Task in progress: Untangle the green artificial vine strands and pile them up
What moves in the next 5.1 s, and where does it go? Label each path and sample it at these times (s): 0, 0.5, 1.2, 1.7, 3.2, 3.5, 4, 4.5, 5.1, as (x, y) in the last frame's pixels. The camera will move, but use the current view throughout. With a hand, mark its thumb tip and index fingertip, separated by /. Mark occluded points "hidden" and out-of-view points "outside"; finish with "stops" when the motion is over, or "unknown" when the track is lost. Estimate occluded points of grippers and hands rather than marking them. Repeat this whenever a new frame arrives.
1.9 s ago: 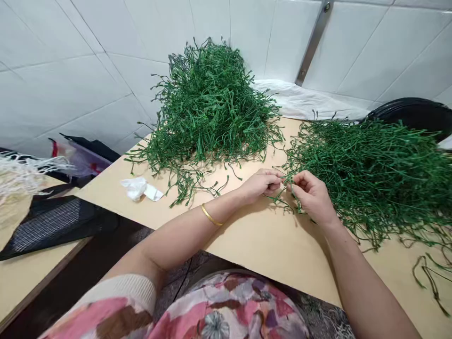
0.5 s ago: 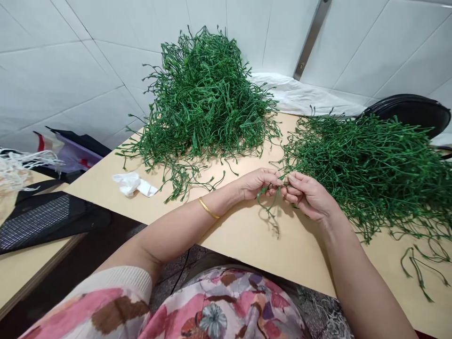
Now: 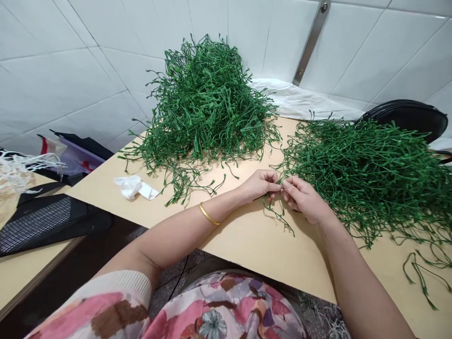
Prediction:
green artificial vine strand: (276, 203) (271, 205) (269, 196) (272, 197) (262, 215) (259, 212) (260, 210) (259, 209) (261, 213)
left hand: (285, 188)/(277, 186) (288, 179)/(285, 184) (270, 163)/(271, 167) (277, 173)/(279, 175) (280, 187)/(284, 183) (282, 175)/(281, 184) (279, 176)/(278, 175) (279, 176)/(275, 177) (278, 175)/(273, 177)
right hand: (282, 181)/(285, 191) (279, 188)/(271, 189) (283, 187)/(285, 196) (306, 172)/(306, 183) (302, 176)/(296, 173) (291, 183)/(284, 175) (292, 181)/(288, 176) (286, 185)/(280, 181) (284, 185)/(278, 180)

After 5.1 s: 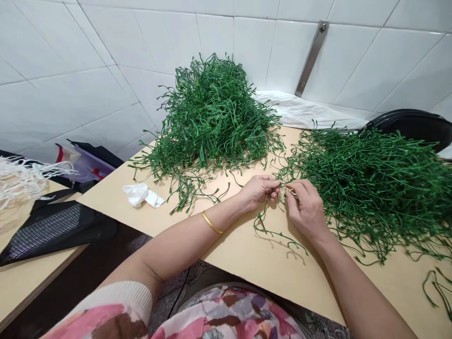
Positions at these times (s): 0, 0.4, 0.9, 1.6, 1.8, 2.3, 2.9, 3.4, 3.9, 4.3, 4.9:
green artificial vine strand: (266, 222) (263, 216) (265, 223) (262, 213) (259, 216) (262, 225) (266, 224) (265, 224) (263, 213) (261, 218) (260, 228)
left hand: (282, 184)/(277, 186) (282, 181)/(277, 182) (286, 185)/(280, 185) (276, 178)/(266, 178) (277, 181)/(268, 180) (284, 190)/(275, 190) (291, 184)/(281, 191) (287, 187)/(283, 191) (271, 172)/(266, 173) (275, 174)/(271, 173) (281, 183)/(277, 176)
right hand: (288, 193)/(283, 189) (283, 193)/(281, 184) (286, 185)/(286, 197) (298, 190)/(301, 193) (300, 188)/(302, 180) (288, 194)/(282, 189) (286, 191)/(284, 194) (284, 196)/(284, 201) (289, 195)/(291, 194) (303, 184)/(302, 185) (285, 190)/(278, 183)

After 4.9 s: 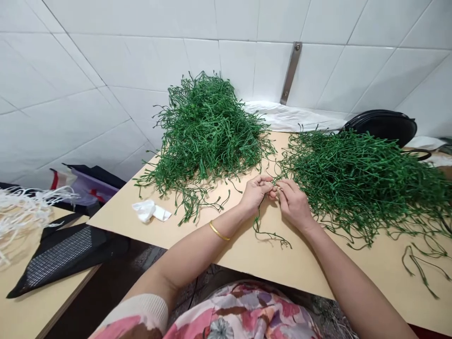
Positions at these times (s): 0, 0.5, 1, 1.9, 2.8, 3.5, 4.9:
green artificial vine strand: (261, 228) (260, 232) (256, 232) (260, 243) (263, 233) (265, 230) (261, 214)
left hand: (276, 185)/(272, 180) (283, 191)/(279, 195) (281, 193)/(276, 192) (281, 204)/(281, 203) (282, 192)/(277, 191) (280, 190)/(273, 190) (269, 175)/(263, 178)
right hand: (280, 191)/(273, 186) (283, 195)/(275, 186) (282, 191)/(282, 195) (295, 196)/(302, 209) (285, 191)/(282, 196) (282, 195)/(275, 186) (288, 193)/(285, 179)

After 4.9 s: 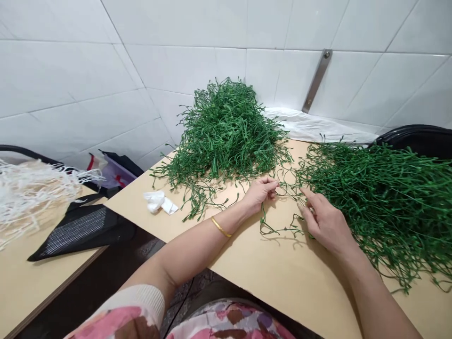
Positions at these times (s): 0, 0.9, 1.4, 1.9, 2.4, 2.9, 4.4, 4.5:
green artificial vine strand: (268, 224) (268, 248) (268, 251) (267, 253) (271, 253) (265, 258) (250, 234) (247, 230)
left hand: (281, 183)/(274, 185) (296, 194)/(288, 197) (294, 196)/(286, 196) (297, 201)/(290, 201) (295, 197)/(293, 203) (300, 202)/(291, 211) (293, 214)/(291, 217) (292, 217)/(289, 220)
right hand: (302, 206)/(299, 189) (299, 204)/(293, 195) (299, 206)/(292, 195) (295, 205)/(293, 206) (290, 205)/(300, 209) (295, 208)/(299, 222) (294, 211)/(292, 215) (292, 215)/(290, 220)

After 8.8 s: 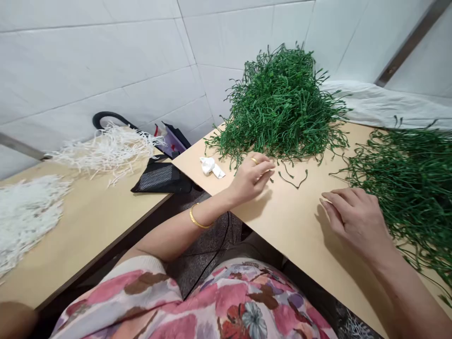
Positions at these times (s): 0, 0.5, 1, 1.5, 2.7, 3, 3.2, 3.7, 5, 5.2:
left hand: (271, 173)/(275, 171) (249, 175)/(250, 178) (261, 176)/(262, 177) (307, 201)/(304, 202) (313, 132)/(311, 134) (305, 130)/(305, 132) (323, 111)/(320, 115) (318, 146)/(305, 149) (291, 126)/(290, 117) (291, 128)/(288, 120)
right hand: (324, 204)/(321, 199) (315, 195)/(308, 194) (320, 191)/(313, 184) (320, 192)/(315, 181) (335, 187)/(332, 188) (327, 189)/(326, 188) (331, 187)/(329, 188) (345, 184)/(338, 182) (312, 158)/(310, 171) (311, 170)/(309, 175)

